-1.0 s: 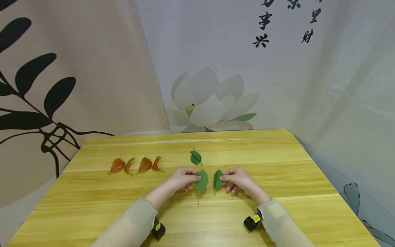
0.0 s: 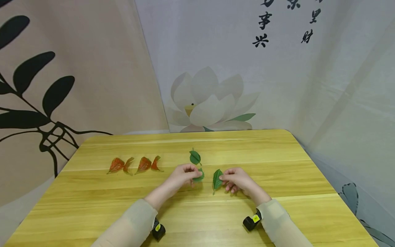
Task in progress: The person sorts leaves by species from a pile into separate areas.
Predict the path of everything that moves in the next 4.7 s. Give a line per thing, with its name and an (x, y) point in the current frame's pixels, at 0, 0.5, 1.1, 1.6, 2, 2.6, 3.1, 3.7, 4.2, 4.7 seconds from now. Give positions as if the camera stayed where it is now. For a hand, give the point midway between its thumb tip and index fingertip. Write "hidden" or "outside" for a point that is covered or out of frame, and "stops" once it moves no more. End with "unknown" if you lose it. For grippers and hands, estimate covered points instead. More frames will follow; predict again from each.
broad green leaf: (199, 176) (198, 173) (198, 172) (199, 179) (202, 178) (202, 174) (206, 166) (217, 144) (219, 143) (217, 148)
narrow dark green leaf: (217, 180) (217, 179) (218, 179) (217, 179) (217, 179) (218, 177) (222, 174) (223, 176) stops
left hand: (197, 174) (197, 172) (200, 174) (196, 173) (196, 174) (195, 176) (199, 169) (211, 147) (212, 145) (211, 149)
right hand: (216, 179) (216, 179) (216, 179) (216, 179) (217, 179) (217, 176) (220, 173) (221, 174) stops

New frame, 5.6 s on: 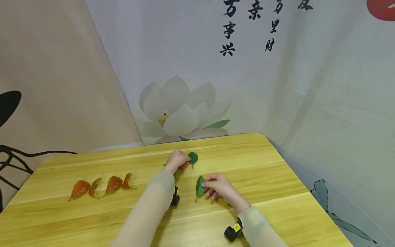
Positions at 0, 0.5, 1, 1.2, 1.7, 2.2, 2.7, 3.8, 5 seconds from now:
narrow dark green leaf: (200, 186) (201, 186) (202, 183) (206, 172) (207, 159) (205, 158) stops
left hand: (186, 161) (186, 162) (188, 157) (187, 156) (189, 159) (188, 158) (188, 156) (188, 156) (161, 161)
right hand: (199, 185) (200, 185) (201, 181) (205, 171) (206, 158) (203, 157) (202, 153) (207, 153) (165, 166)

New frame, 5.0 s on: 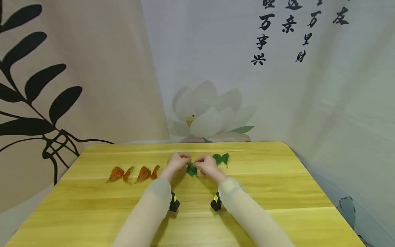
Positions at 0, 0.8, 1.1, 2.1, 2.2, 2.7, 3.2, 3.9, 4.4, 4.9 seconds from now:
pointed green leaf: (192, 169) (189, 167) (187, 161) (181, 160) (181, 160) (185, 155) (187, 156) (193, 160) (201, 161) (217, 157)
oval green leaf: (191, 172) (191, 173) (190, 172) (191, 168) (191, 168) (196, 160) (201, 161) (211, 167) (218, 173) (223, 179)
left hand: (187, 158) (187, 163) (185, 163) (178, 160) (178, 160) (181, 153) (183, 155) (190, 160) (198, 160) (212, 157)
right hand: (190, 163) (186, 166) (184, 166) (184, 169) (185, 169) (197, 163) (198, 162) (208, 170) (214, 175) (219, 181)

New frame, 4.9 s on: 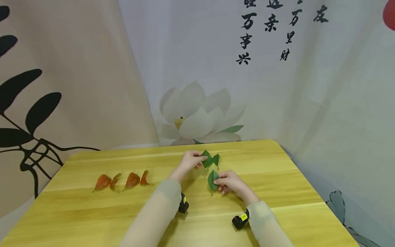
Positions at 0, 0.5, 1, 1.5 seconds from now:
pointed green leaf: (207, 158) (221, 158) (225, 159) (226, 163)
oval green leaf: (214, 180) (220, 183) (223, 185) (224, 185)
left hand: (202, 158) (217, 155) (222, 157) (222, 160)
right hand: (210, 183) (216, 184) (219, 185) (220, 185)

